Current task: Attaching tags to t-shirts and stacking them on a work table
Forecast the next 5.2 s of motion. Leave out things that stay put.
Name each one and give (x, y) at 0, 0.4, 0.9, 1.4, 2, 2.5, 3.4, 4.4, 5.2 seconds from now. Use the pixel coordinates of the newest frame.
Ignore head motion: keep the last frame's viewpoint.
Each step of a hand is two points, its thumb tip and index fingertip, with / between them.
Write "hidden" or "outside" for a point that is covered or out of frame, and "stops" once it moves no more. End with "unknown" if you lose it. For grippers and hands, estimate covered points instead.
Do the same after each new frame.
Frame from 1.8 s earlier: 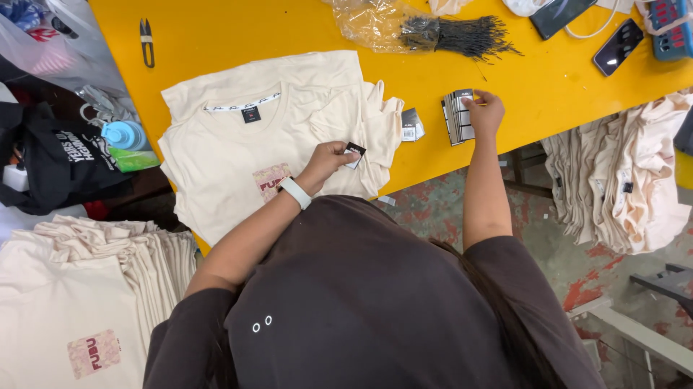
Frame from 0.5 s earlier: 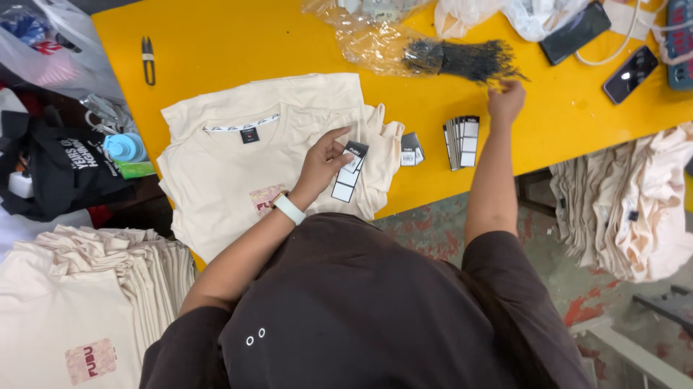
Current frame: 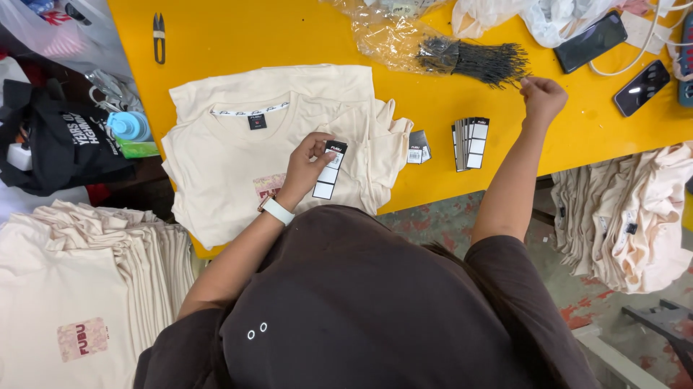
small barcode tag: (335, 155) (333, 159) (354, 162) (323, 157) (308, 167) (267, 179) (250, 168) hidden (264, 165)
long black and white hang tag: (328, 173) (326, 176) (340, 175) (321, 176) (308, 172) (275, 191) (256, 173) hidden (271, 172)
thin black tag string: (520, 83) (532, 78) (371, 134) (358, 132) (314, 157) (271, 169) (260, 161) hidden (289, 141)
left hand: (333, 153)/(332, 136) (333, 159)/(333, 143) (352, 159)/(356, 150) (321, 156)/(323, 140) (307, 167)/(308, 155) (264, 179)/(266, 168) (248, 170)/(241, 158) (260, 178)/(263, 177) (270, 138)/(268, 132)
right hand: (520, 81)/(524, 79) (542, 69)/(545, 74) (371, 136)/(374, 128) (358, 130)/(362, 122) (316, 161)/(314, 162) (276, 172)/(276, 172) (262, 162)/(262, 161) (276, 171)/(268, 167) (290, 127)/(285, 119)

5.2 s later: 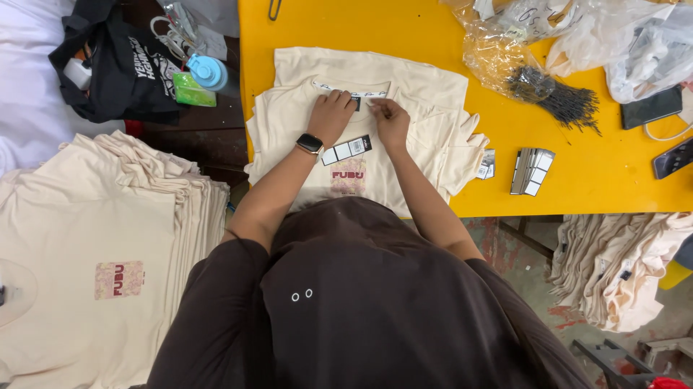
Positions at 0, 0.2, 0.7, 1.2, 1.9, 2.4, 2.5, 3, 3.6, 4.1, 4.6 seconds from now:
small barcode tag: (361, 145) (361, 145) (361, 145) (361, 145) (361, 145) (361, 145) (361, 145) (361, 145) (361, 145) (355, 126) (348, 123)
long black and white hang tag: (345, 150) (345, 150) (345, 150) (345, 150) (345, 150) (345, 150) (345, 150) (345, 150) (345, 150) (350, 133) (337, 137)
thin black tag string: (369, 121) (373, 130) (369, 146) (367, 147) (372, 138) (374, 138) (373, 136) (373, 137) (371, 134) (352, 115) (344, 109)
left hand: (349, 113)/(350, 107) (351, 103)/(349, 106) (354, 104)/(352, 107) (353, 115)/(352, 116) (377, 161)/(375, 164) (378, 158)/(376, 159) (377, 158)/(375, 158) (375, 158)/(374, 157) (372, 157)/(373, 158) (352, 131)/(355, 129) (337, 111)/(337, 108)
right hand: (374, 108)/(373, 99) (374, 110)/(378, 96) (363, 111)/(366, 89) (365, 115)/(370, 99) (363, 105)/(356, 102) (366, 106)/(365, 107) (367, 106)/(364, 106) (364, 109)/(356, 99) (358, 115)/(357, 94) (341, 93)/(340, 91) (346, 100)/(343, 100)

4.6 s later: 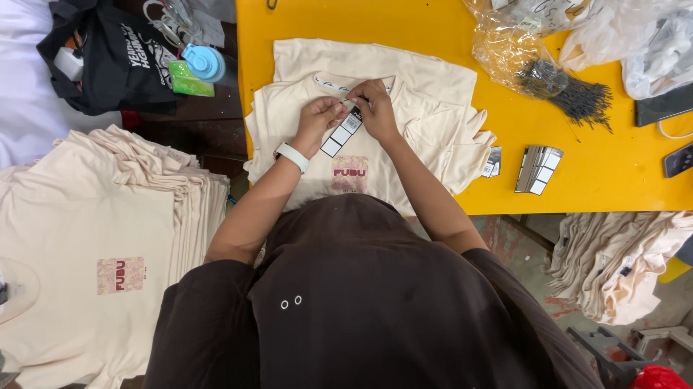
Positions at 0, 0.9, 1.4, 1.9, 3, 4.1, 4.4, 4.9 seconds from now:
cream FUBU t-shirt: (350, 140) (350, 140) (350, 140) (350, 140) (362, 173) (301, 261) (329, 317) (284, 360)
small barcode tag: (353, 121) (350, 121) (347, 124) (354, 123) (363, 151) hidden hidden hidden
long black and white hang tag: (341, 134) (339, 135) (336, 137) (342, 134) (353, 166) hidden hidden hidden
left hand: (341, 106)/(341, 103) (339, 105)/(342, 101) (341, 113)/(341, 109) (328, 123)/(327, 111) (236, 193)/(235, 198) (231, 358)/(233, 353) (249, 348)/(248, 343) outside
right hand: (351, 96)/(348, 97) (346, 99)/(349, 90) (339, 104)/(341, 102) (403, 127)/(416, 109) (482, 179)/(492, 185) (425, 234)/(420, 229) (392, 269)/(381, 264) (414, 271)/(390, 278)

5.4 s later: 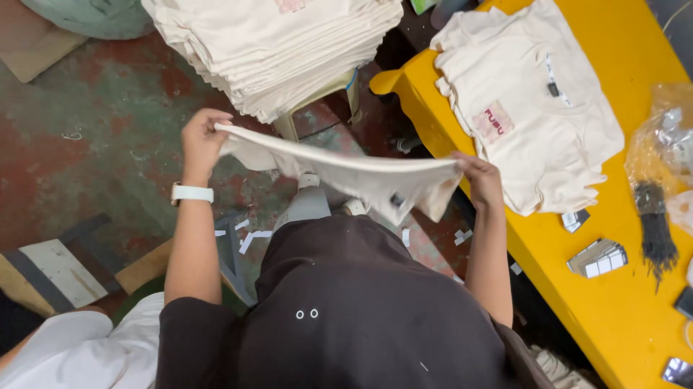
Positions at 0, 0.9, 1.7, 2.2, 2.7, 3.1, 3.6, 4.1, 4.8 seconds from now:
cream FUBU t-shirt: (341, 173) outside outside outside stops
small barcode tag: hidden hidden hidden hidden (560, 222) (562, 217) (563, 214) (542, 199) (538, 195)
right hand: (455, 164)/(455, 153) outside outside (440, 88)/(450, 67) (540, 227)/(556, 231) (547, 218)/(556, 217) (550, 216)/(571, 220) (616, 250)/(612, 260) (601, 240)/(595, 248)

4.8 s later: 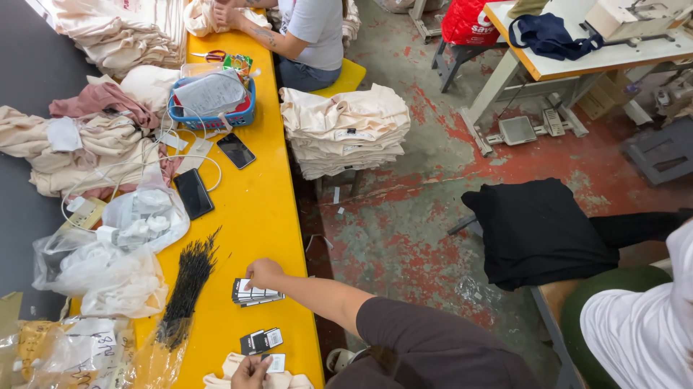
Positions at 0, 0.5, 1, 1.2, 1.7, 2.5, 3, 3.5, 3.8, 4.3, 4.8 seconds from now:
small barcode tag: (272, 363) (262, 382) outside outside outside outside outside outside outside outside outside
long black and white hang tag: (258, 289) (262, 303) outside outside outside outside outside outside outside outside hidden
thin black tag string: hidden hidden hidden hidden (224, 242) outside outside outside outside outside hidden
left hand: (270, 354)/(266, 362) (253, 383)/(251, 373) outside outside outside outside outside outside outside outside outside
right hand: (242, 290)/(247, 280) (245, 303)/(231, 291) outside (215, 334)/(212, 339) (221, 244)/(221, 242) outside outside outside outside outside outside

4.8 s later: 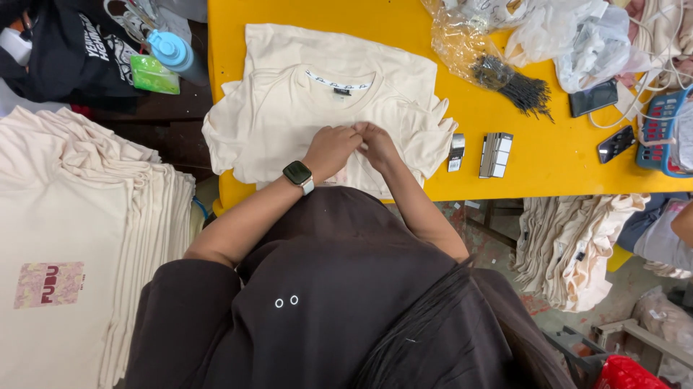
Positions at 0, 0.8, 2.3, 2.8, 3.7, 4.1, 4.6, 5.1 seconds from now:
small barcode tag: (347, 141) (355, 123) (361, 113) (361, 113) (361, 113) (361, 113) (355, 108) (350, 103)
long black and white hang tag: hidden hidden (349, 139) (349, 139) (349, 139) (349, 139) (348, 133) (347, 126)
thin black tag string: hidden hidden (361, 117) (366, 126) (368, 139) (375, 130) (375, 138) (344, 101)
left hand: (353, 145)/(357, 146) (349, 129)/(351, 130) (340, 99)/(338, 102) (343, 99)/(339, 102) (341, 99)/(337, 103) (356, 129)/(361, 127) (364, 137)/(365, 141) (344, 116)/(346, 112)
right hand: (358, 133)/(351, 128) (352, 132)/(348, 128) (353, 104)/(359, 90) (356, 103)/(358, 87) (357, 103)/(356, 96) (361, 99)/(361, 85) (332, 98)/(333, 91) (332, 89)/(331, 85)

